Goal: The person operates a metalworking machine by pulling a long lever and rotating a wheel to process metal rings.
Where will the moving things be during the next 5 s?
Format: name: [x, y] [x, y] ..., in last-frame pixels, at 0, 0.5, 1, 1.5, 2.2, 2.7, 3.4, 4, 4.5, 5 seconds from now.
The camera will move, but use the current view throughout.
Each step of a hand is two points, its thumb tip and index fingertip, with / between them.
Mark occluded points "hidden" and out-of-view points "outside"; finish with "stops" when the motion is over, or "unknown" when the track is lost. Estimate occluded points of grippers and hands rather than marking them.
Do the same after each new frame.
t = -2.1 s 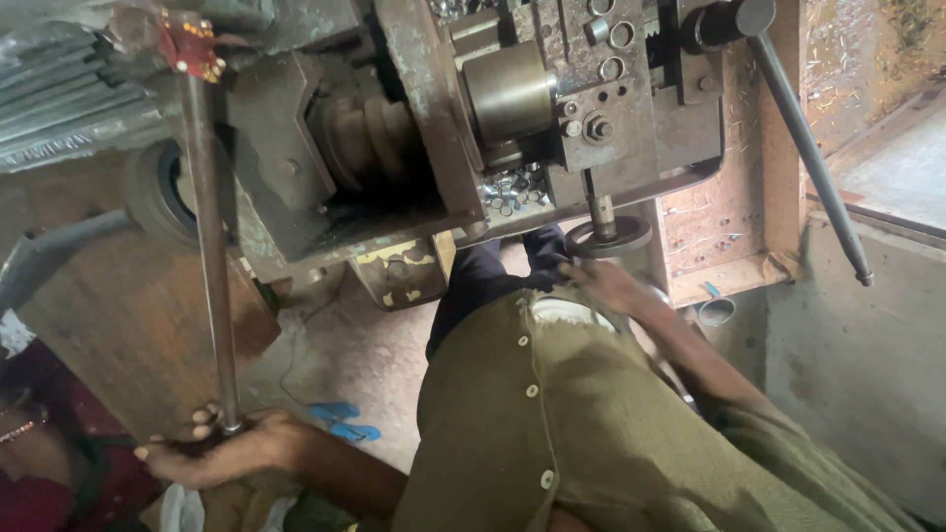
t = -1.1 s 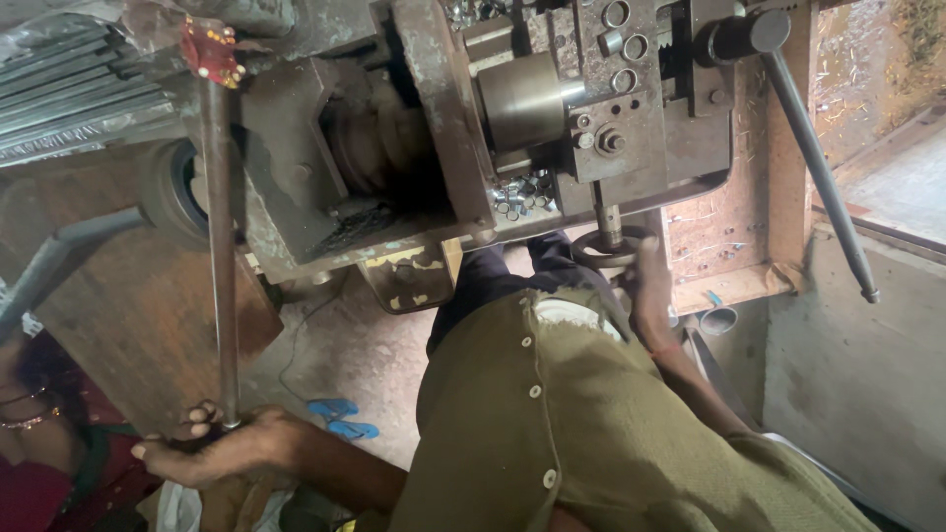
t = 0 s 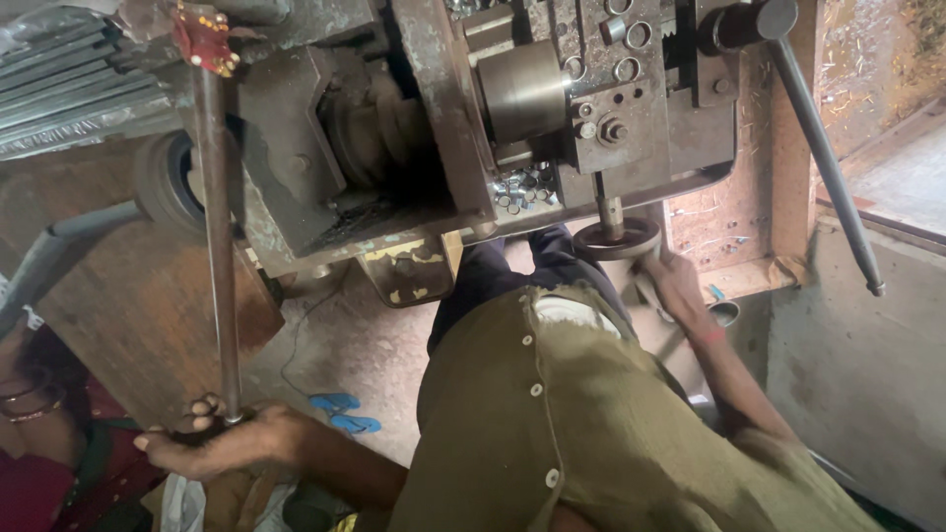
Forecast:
long steel lever with red cloth: [220, 239] [225, 235] [223, 240] [221, 239] [216, 235] [230, 230] [328, 193] [445, 179] [448, 184] [523, 108]
dark metal handwheel: [616, 239] [620, 239] [618, 239] [617, 238] [615, 232] [614, 234] [652, 263] [705, 286] [705, 272] hidden
left hand: [154, 446]/[197, 436] [163, 446]/[151, 422] [150, 445]/[170, 431] [143, 439]/[180, 423] [142, 442]/[180, 432] [179, 438]/[175, 419] [244, 369]/[251, 352] [342, 345]/[360, 344] [371, 360]/[373, 355] [378, 260]/[381, 258]
right hand: [634, 263]/[628, 271] [573, 251]/[583, 247] [592, 266]/[590, 263] [685, 223]/[644, 255] [638, 243]/[631, 251] [598, 249]/[589, 238] [623, 309]/[619, 276] [661, 284]/[657, 273] [660, 277]/[654, 263] [654, 268]/[652, 256]

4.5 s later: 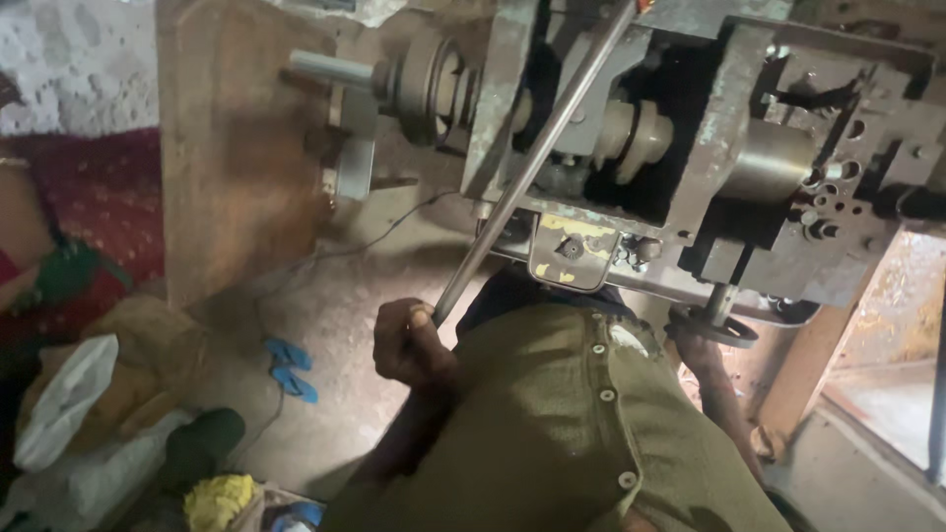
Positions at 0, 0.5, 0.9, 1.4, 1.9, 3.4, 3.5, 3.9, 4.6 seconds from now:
long steel lever with red cloth: [535, 160] [625, 105] [584, 88] [465, 84] [406, 97] [241, 234] [240, 243] [247, 302] [254, 290]
dark metal handwheel: [712, 325] hidden hidden hidden hidden [605, 188] [606, 189] [623, 200] [636, 223]
left hand: [417, 311]/[417, 308] [442, 220]/[444, 220] [422, 193]/[426, 197] [356, 194]/[363, 198] [315, 222]/[330, 229] [219, 453]/[206, 435] [251, 450]/[207, 453] [269, 463]/[231, 488] [241, 478]/[220, 473]
right hand: [668, 322]/[664, 309] [665, 312]/[664, 300] [667, 304]/[666, 292] [664, 295]/[662, 283] [659, 277]/[657, 266] [577, 219]/[573, 201] [578, 216]/[575, 199] [584, 216]/[585, 205] [630, 226]/[629, 210]

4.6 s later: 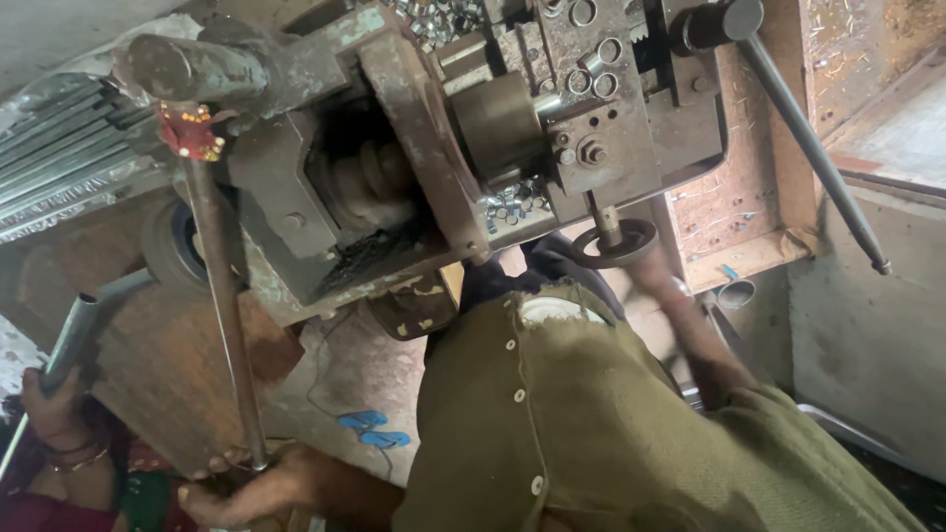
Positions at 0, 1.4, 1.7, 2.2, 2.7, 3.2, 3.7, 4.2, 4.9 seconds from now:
long steel lever with red cloth: [226, 303] [248, 226] [249, 207] [286, 170] [269, 181] stops
dark metal handwheel: [613, 242] [626, 270] [624, 272] [622, 285] stops
left hand: [203, 498]/[182, 493] [150, 422]/[150, 402] [158, 394]/[159, 385] [224, 329]/[176, 337] [131, 355]/[145, 342] [135, 346]/[163, 339] [134, 345]/[175, 344] [134, 347]/[152, 337] [137, 358]/[143, 338]
right hand: [607, 245]/[607, 229] [691, 259]/[653, 294] [578, 286]/[585, 297] [588, 289]/[590, 285] [612, 309]/[611, 292] [655, 287]/[631, 288] [691, 283]/[645, 311] [594, 288]/[591, 285] [583, 298]/[578, 285]

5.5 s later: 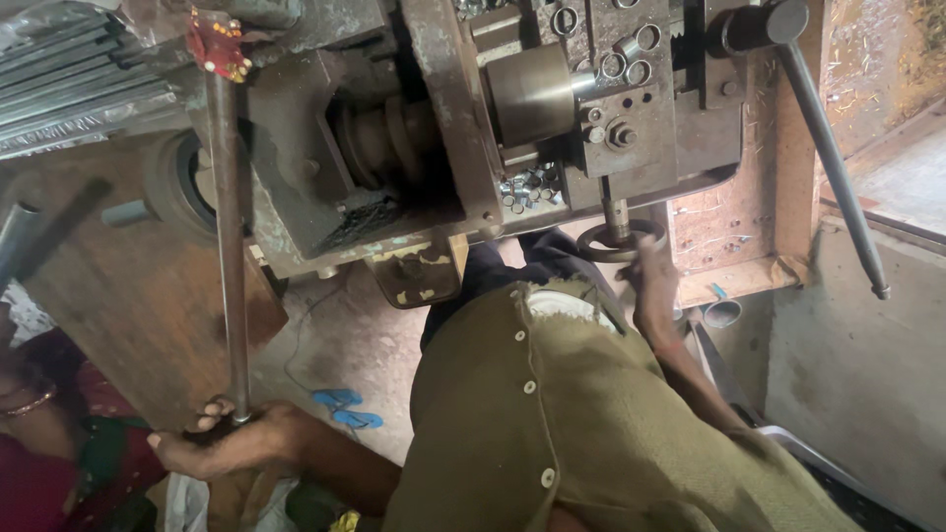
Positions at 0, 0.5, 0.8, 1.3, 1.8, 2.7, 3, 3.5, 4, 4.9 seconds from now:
left hand: [161, 452]/[164, 421] [159, 451]/[174, 430] [161, 446]/[179, 429] [177, 441]/[175, 439] [243, 415]/[202, 444] [152, 453]/[183, 435] [159, 452]/[196, 434] [178, 447]/[157, 433] [202, 415]/[165, 447] [209, 416]/[167, 445]
right hand: [643, 240]/[623, 250] [683, 226]/[646, 261] [594, 255]/[597, 259] [588, 269]/[589, 263] [588, 257]/[583, 247] [624, 250]/[607, 262] [684, 228]/[639, 248] [685, 224]/[646, 259] [639, 250]/[632, 255] [635, 240]/[639, 220]

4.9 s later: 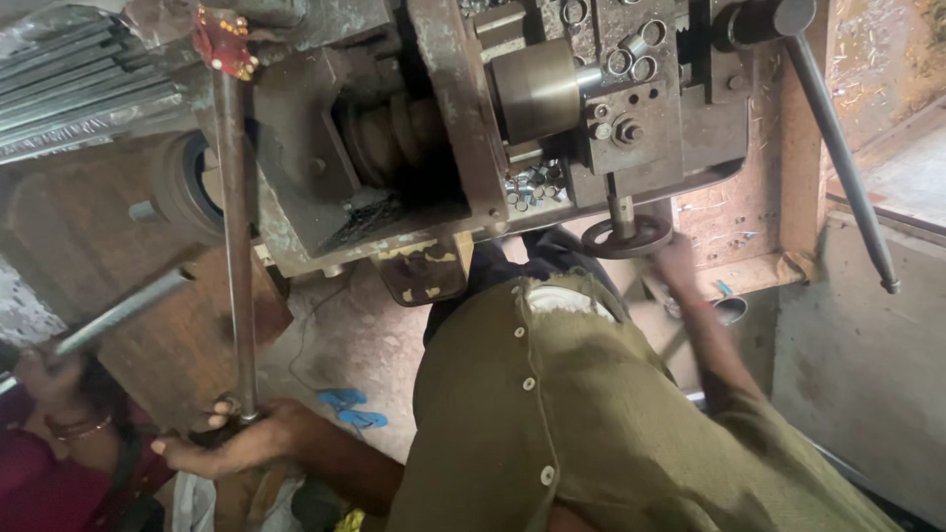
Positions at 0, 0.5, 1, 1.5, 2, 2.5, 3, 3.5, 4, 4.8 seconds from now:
long steel lever with red cloth: [238, 241] [239, 241] [238, 240] [235, 236] [256, 234] [243, 245] [275, 232] [244, 242] stops
left hand: [215, 414]/[174, 442] [160, 452]/[182, 426] [177, 451]/[173, 422] [159, 441]/[186, 423] [255, 407]/[199, 445] [222, 413]/[172, 443] [257, 404]/[212, 427] [217, 404]/[172, 444] [221, 411]/[170, 449] [226, 408]/[178, 448]
right hand: [641, 238]/[644, 218] [683, 230]/[643, 240] [677, 230]/[645, 260] [646, 263]/[635, 267] [604, 244]/[593, 238] [577, 261]/[584, 252] [600, 245]/[592, 235] [576, 249]/[585, 246] [604, 269]/[604, 257] [700, 222]/[658, 260]

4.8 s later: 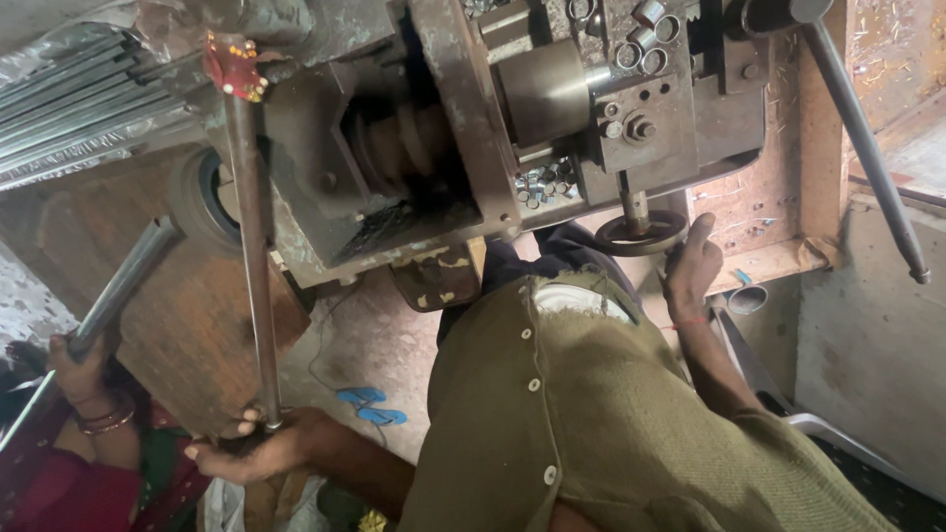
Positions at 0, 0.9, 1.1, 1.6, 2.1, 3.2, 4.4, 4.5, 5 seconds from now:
long steel lever with red cloth: [256, 256] [255, 249] [265, 245] [263, 249] [405, 166] [375, 130] [252, 290] [253, 280] [254, 269]
dark metal handwheel: [640, 232] [634, 231] [636, 227] [642, 235] [670, 311] hidden [637, 240] [641, 240] [644, 240]
left hand: [241, 413]/[197, 453] [249, 406]/[201, 451] [262, 411]/[220, 449] [208, 441]/[195, 447] [269, 306]/[285, 300] [262, 244]/[280, 250] [224, 464]/[192, 480] [244, 440]/[206, 473] [237, 425]/[197, 461]
right hand: [711, 215]/[669, 254] [612, 251]/[610, 238] [637, 241]/[620, 228] [640, 234]/[637, 222] [649, 309]/[642, 299] [580, 297]/[581, 285] [586, 267]/[586, 256] [610, 276]/[608, 270] [671, 251]/[658, 244]

